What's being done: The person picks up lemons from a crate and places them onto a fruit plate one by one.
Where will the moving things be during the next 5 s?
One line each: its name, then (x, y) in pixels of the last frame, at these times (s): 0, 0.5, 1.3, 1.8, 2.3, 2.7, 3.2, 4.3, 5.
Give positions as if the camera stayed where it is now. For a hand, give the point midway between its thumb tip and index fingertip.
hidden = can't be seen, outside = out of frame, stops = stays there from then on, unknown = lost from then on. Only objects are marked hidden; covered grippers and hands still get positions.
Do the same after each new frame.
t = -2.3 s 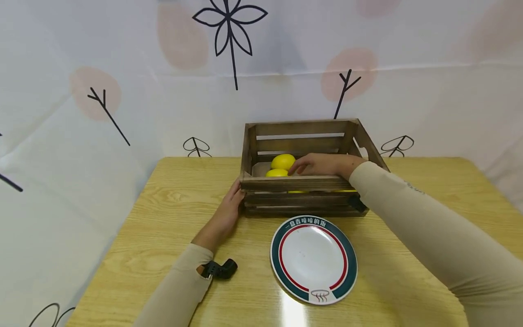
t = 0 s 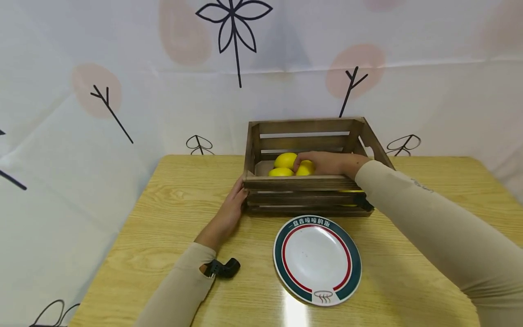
yellow lemon: (305, 170) (309, 143) (314, 162) (316, 186) (318, 201) (317, 207) (309, 221) (314, 235) (312, 236)
right hand: (306, 176) (308, 141) (315, 166) (315, 191) (318, 207) (319, 210) (310, 225) (312, 238) (311, 240)

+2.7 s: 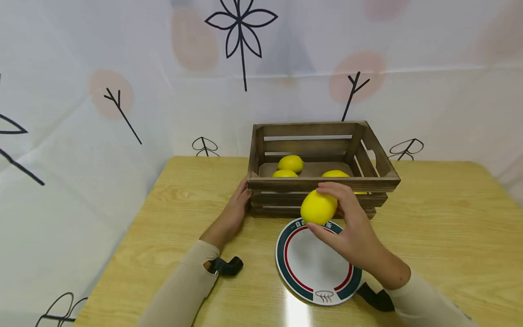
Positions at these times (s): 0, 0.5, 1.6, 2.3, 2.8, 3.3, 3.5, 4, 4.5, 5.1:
yellow lemon: (319, 207) (310, 221) (315, 235) (314, 237) (315, 237) (306, 229) (310, 232) stops
left hand: (259, 180) (258, 180) (259, 181) (268, 183) (271, 187) stops
right hand: (321, 209) (312, 225) (313, 238) (312, 240) (314, 239) (319, 233) (321, 226) (337, 190) (348, 143) (339, 144)

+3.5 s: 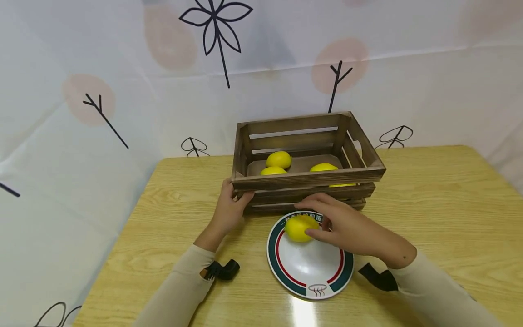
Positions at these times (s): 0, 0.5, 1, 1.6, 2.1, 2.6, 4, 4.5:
right hand: (308, 221) (318, 184) (329, 136) (324, 137) (325, 145) (321, 155) (320, 175) unknown

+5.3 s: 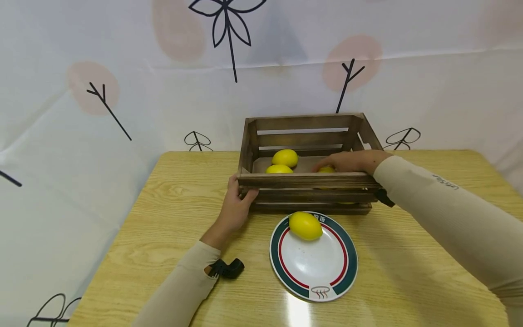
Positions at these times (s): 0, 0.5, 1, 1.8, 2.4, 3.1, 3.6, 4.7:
yellow lemon: (327, 173) (327, 172) (329, 171) (327, 167) (322, 160) (326, 132) (330, 120) (282, 214)
right hand: (327, 172) (327, 173) (329, 173) (326, 172) (320, 161) (326, 130) (328, 120) (280, 218)

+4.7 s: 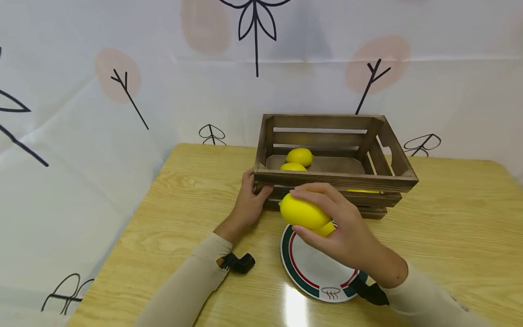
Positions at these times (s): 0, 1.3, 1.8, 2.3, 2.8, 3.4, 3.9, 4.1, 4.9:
yellow lemon: (304, 211) (293, 230) (291, 238) (291, 244) (290, 248) stops
right hand: (301, 215) (290, 232) (287, 241) (286, 247) stops

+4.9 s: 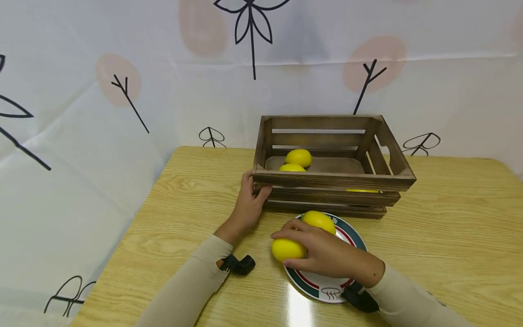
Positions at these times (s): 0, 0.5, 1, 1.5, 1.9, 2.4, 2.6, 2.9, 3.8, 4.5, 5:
yellow lemon: (288, 249) (292, 245) (296, 244) (299, 244) (303, 245) stops
right hand: (283, 251) (287, 248) (293, 246) (297, 245) (306, 242) (328, 192) (338, 161) (344, 144) (340, 152) (339, 165) (343, 163)

